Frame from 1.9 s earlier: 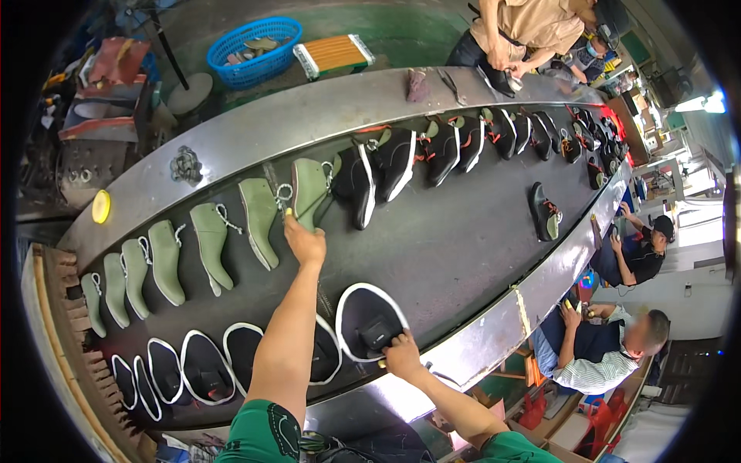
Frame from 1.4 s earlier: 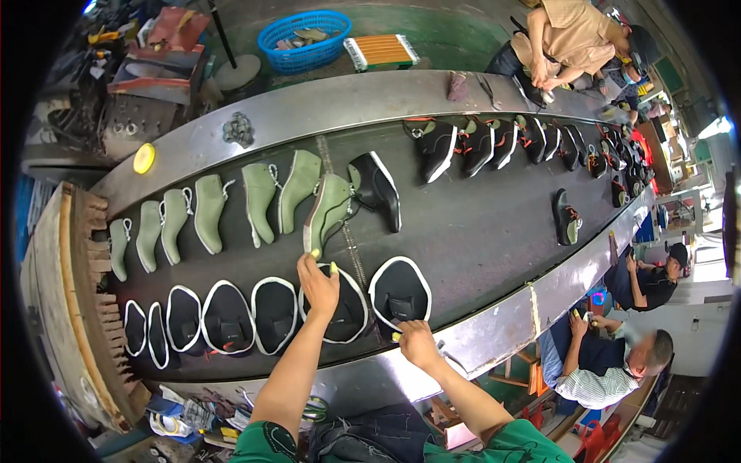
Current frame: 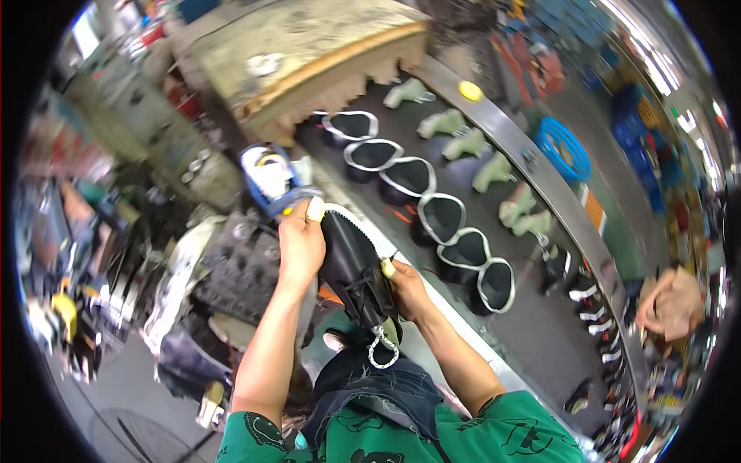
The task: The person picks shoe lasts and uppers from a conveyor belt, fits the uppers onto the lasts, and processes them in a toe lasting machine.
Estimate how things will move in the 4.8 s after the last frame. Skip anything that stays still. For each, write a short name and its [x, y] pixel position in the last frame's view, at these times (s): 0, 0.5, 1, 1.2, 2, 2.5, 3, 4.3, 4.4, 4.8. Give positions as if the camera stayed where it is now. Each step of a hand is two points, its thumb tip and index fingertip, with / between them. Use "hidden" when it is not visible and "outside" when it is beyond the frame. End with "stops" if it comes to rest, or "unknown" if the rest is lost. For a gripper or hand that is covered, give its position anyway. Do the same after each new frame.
green shoe last: [387, 331] [171, 394] [146, 373] [144, 373] [148, 376] [148, 376] hidden hidden hidden hidden
black shoe upper with black laces: [353, 272] [141, 354] [126, 335] [125, 334] [131, 340] [131, 340] hidden hidden hidden hidden
green shoe last: [533, 223] [533, 223] [533, 223] [533, 223] [533, 223] [533, 223] [533, 223] [529, 225] [520, 223] [469, 222]
black shoe upper with red-brown laces: [494, 285] [494, 285] [494, 285] [494, 285] [494, 285] [494, 285] [494, 285] [501, 296] [518, 287] [488, 255]
black shoe on a last: hidden hidden hidden hidden hidden [195, 456] [332, 307] [558, 243] stops
left hand: [318, 203]/[317, 206] [124, 350]/[133, 333] [136, 345]/[139, 343] [135, 346]/[138, 343] [259, 378]/[257, 371] [187, 442]/[179, 437] [316, 266]/[327, 261] [513, 232]/[512, 220] [503, 228]/[503, 221] [466, 240]/[475, 224]
right hand: [384, 262]/[372, 266] [176, 319]/[177, 327] [156, 312]/[156, 321] [155, 314]/[155, 323] [191, 317]/[190, 325] [194, 366]/[196, 370] [320, 349]/[345, 288] [489, 321]/[490, 315] [506, 308]/[510, 298] [531, 260]/[521, 256]

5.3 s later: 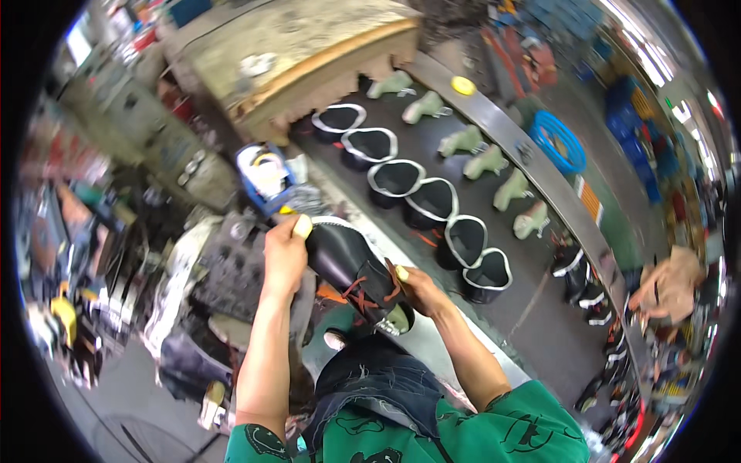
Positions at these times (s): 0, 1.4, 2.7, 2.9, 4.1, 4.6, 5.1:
green shoe last: hidden hidden hidden hidden [558, 243] [564, 220] hidden
black shoe upper with black laces: hidden hidden hidden [211, 449] [560, 239] [572, 233] [572, 233]
green shoe last: [396, 318] [166, 372] [154, 382] [154, 382] hidden hidden hidden
black shoe upper with red-brown laces: [353, 272] [142, 330] [140, 342] [140, 342] hidden hidden hidden
black shoe upper with red-brown laces: [486, 274] [486, 274] [486, 274] [486, 274] [503, 279] [509, 292] [482, 254]
left hand: [305, 224]/[310, 220] [141, 350]/[144, 341] [253, 399]/[249, 391] [204, 443]/[193, 435] [552, 233]/[550, 225] [512, 225]/[516, 212] [474, 230]/[477, 223]
right hand: [399, 269]/[387, 277] [153, 311]/[155, 321] [182, 319]/[185, 328] [188, 344]/[193, 351] [505, 287]/[510, 284] [504, 299]/[508, 292] [530, 264]/[522, 258]

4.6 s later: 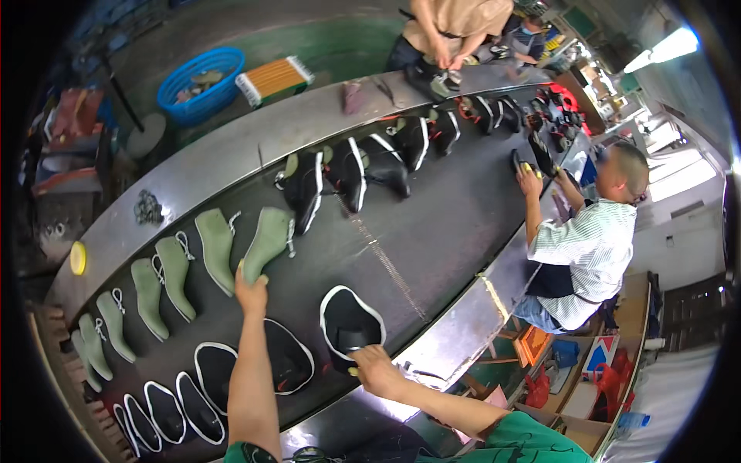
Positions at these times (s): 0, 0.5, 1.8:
green shoe last: [267, 242] hidden outside
black shoe upper with red-brown laces: [351, 328] [276, 429] hidden
left hand: [262, 276]/[247, 257] [254, 437]/[245, 413] unknown
right hand: [356, 367]/[349, 356] [319, 359]/[305, 362] unknown

